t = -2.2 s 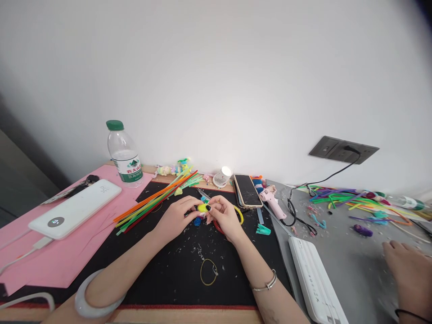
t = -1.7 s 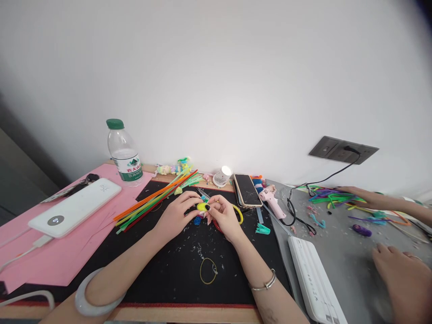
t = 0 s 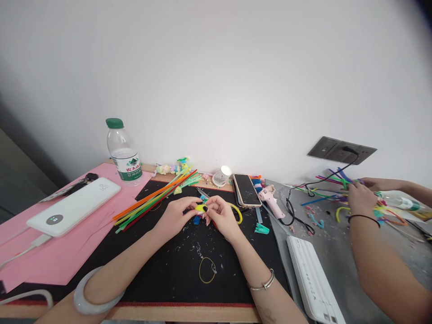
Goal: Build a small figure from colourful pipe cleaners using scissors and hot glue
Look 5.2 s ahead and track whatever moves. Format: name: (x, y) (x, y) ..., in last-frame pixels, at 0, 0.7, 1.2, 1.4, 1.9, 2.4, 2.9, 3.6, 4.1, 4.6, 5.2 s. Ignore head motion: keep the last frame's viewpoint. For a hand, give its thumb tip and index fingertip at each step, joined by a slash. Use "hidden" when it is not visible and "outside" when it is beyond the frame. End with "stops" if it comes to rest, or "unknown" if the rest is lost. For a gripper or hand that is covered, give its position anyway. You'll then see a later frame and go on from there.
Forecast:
left hand: (199, 209)/(203, 203) (200, 210)/(201, 202) (196, 200)/(187, 199) (195, 199)/(186, 194) (193, 197)/(187, 192) (192, 198)/(185, 204) (191, 197)/(182, 202) (191, 199)/(179, 197) (188, 194)/(187, 191) (186, 195)/(189, 193) (184, 206)/(183, 212)

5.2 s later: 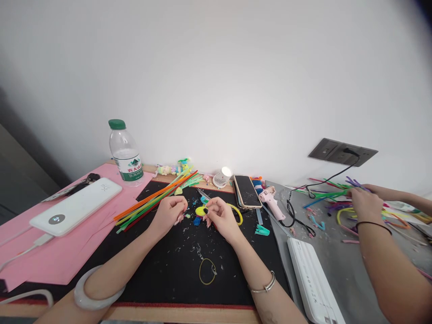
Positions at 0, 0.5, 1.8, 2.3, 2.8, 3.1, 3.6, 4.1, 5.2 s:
left hand: (185, 207)/(183, 213) (186, 211)/(180, 216) (195, 202)/(193, 208) (193, 201)/(197, 199) (191, 206)/(193, 208) (199, 211)/(201, 201) (200, 212)/(203, 209) (199, 211)/(204, 211) (199, 211)/(201, 216)

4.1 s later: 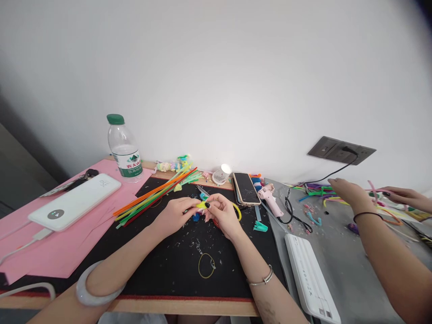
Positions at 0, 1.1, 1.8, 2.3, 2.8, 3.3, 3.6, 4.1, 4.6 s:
left hand: (199, 207)/(203, 208) (199, 207)/(201, 212) (203, 208)/(203, 210) (203, 203)/(197, 216) (205, 201)/(199, 213) (205, 203)/(201, 214) stops
right hand: (206, 205)/(208, 202) (204, 205)/(206, 209) (207, 203)/(210, 214) (205, 201)/(204, 213) unknown

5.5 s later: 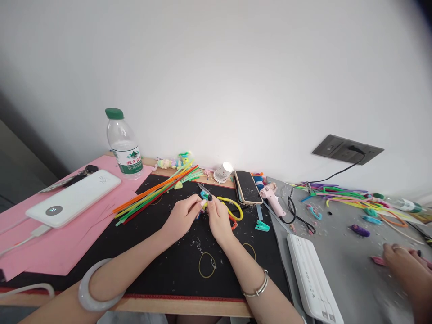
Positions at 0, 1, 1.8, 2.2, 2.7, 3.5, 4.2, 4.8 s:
small yellow pipe cleaner piece: (205, 204) (203, 204) (206, 228) (203, 205) (205, 207) (202, 212) (200, 215) (206, 210)
left hand: (204, 201)/(198, 214) (204, 198)/(197, 212) (209, 224)/(195, 237) (203, 199)/(201, 211) (206, 201)/(199, 214) (197, 189)/(203, 204) (206, 205)/(198, 218) (205, 207)/(202, 214)

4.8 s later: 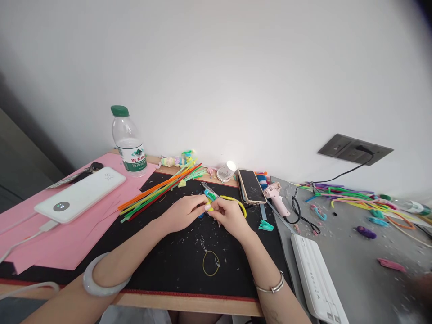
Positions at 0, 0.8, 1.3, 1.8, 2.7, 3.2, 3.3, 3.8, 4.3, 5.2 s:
small yellow pipe cleaner piece: (210, 209) (208, 206) (193, 187) (198, 195) (197, 195) (196, 194) (195, 194) (190, 194) (179, 194) hidden
multicoloured pipe cleaner figure: (209, 198) (209, 198) (209, 198) (209, 198) (209, 198) (209, 198) (209, 198) (209, 198) (209, 198) (204, 180)
pink hot glue gun: (275, 197) (275, 197) (275, 197) (275, 197) (275, 197) (275, 197) (275, 197) (275, 197) (275, 191) (264, 179)
left hand: (210, 206)/(207, 212) (213, 203)/(206, 215) (197, 186)/(194, 195) (199, 195)/(188, 205) (198, 194)/(189, 205) (196, 194)/(190, 205) (195, 192)/(190, 203) (188, 193)/(186, 193) (185, 187)/(182, 189) (204, 193)/(199, 189)
right hand: (208, 211)/(213, 214) (207, 210)/(212, 216) (261, 187)/(257, 190) (244, 187)/(256, 180) (244, 185)/(258, 179) (244, 185)/(256, 181) (245, 186)/(256, 182) (255, 182)/(266, 177) (275, 201)/(282, 196) (255, 190)/(252, 188)

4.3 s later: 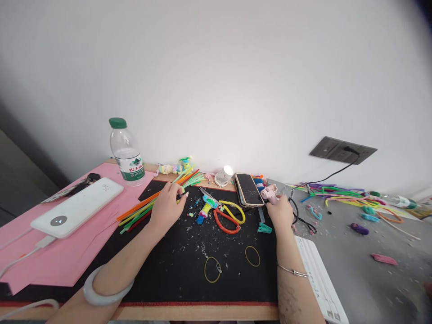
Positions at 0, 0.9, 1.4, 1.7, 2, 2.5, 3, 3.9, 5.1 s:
multicoloured pipe cleaner figure: (206, 209) (204, 190) (205, 189) (204, 189) (204, 189) (202, 190) (202, 189) (194, 185) (162, 171)
pink hot glue gun: (271, 194) (261, 186) (238, 196) (232, 198) (229, 200) (229, 199) (229, 199) (254, 190) (271, 197)
left hand: (184, 194)/(181, 196) (203, 199)/(198, 195) (201, 196)/(202, 190) (205, 201)/(201, 191) (206, 201)/(200, 191) (205, 200)/(199, 190) (205, 201)/(199, 190) (197, 196)/(192, 185) (171, 181)/(163, 174)
right hand: (272, 203)/(278, 198) (252, 194)/(249, 192) (231, 205)/(227, 200) (227, 207)/(223, 204) (224, 208)/(222, 207) (225, 208)/(222, 204) (225, 208)/(222, 205) (252, 195)/(254, 193) (241, 193)/(240, 187)

